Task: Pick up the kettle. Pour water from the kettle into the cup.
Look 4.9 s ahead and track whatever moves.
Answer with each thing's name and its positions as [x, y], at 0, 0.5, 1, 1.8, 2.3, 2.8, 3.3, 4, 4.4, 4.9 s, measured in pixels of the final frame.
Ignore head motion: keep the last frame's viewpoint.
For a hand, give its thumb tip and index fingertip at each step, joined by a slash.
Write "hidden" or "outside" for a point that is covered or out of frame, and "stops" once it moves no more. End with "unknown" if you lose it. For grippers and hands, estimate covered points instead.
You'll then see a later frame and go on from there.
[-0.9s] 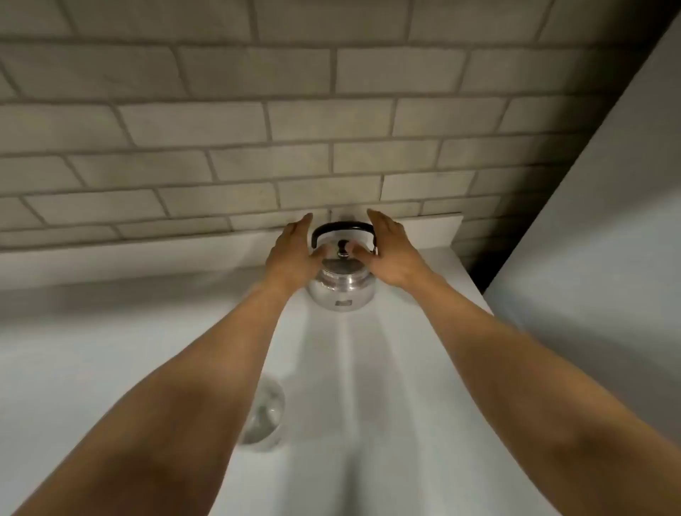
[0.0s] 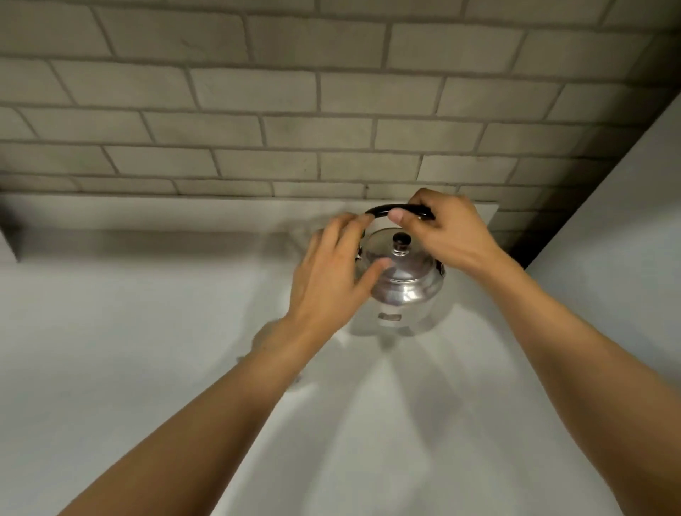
silver metal kettle with black handle: [399, 275] [405, 350] [402, 355] [402, 344] [413, 342] [416, 340] [417, 335] [418, 330] [415, 329] [410, 331]
left hand: [387, 259]/[370, 217] [408, 366]/[389, 307] [402, 365]/[372, 308] [384, 353]/[355, 303] [390, 351]/[359, 299] [391, 350]/[360, 296] [388, 349]/[359, 298] [389, 346]/[361, 294] [384, 342]/[357, 293] [381, 345]/[355, 295]
right hand: [393, 209]/[410, 222] [393, 284]/[415, 294] [355, 282]/[357, 269] [294, 297]/[303, 288] [284, 305]/[296, 288] [281, 303]/[297, 288] [281, 305]/[296, 290] [283, 302]/[299, 288] stops

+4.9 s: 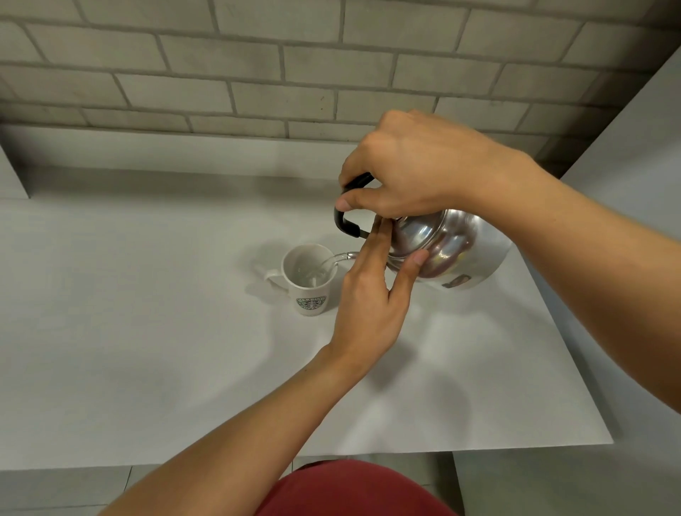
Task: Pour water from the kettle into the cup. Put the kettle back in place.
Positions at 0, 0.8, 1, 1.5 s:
silver metal kettle with black handle: [441, 235] [425, 264] [427, 261] [407, 207]
left hand: [415, 247]/[389, 208] [382, 214]/[367, 187] [390, 207]/[399, 188] [386, 154]/[388, 136]
right hand: [331, 198]/[341, 191] [402, 190]/[398, 185] [421, 192]/[414, 185] [447, 160]/[436, 164]

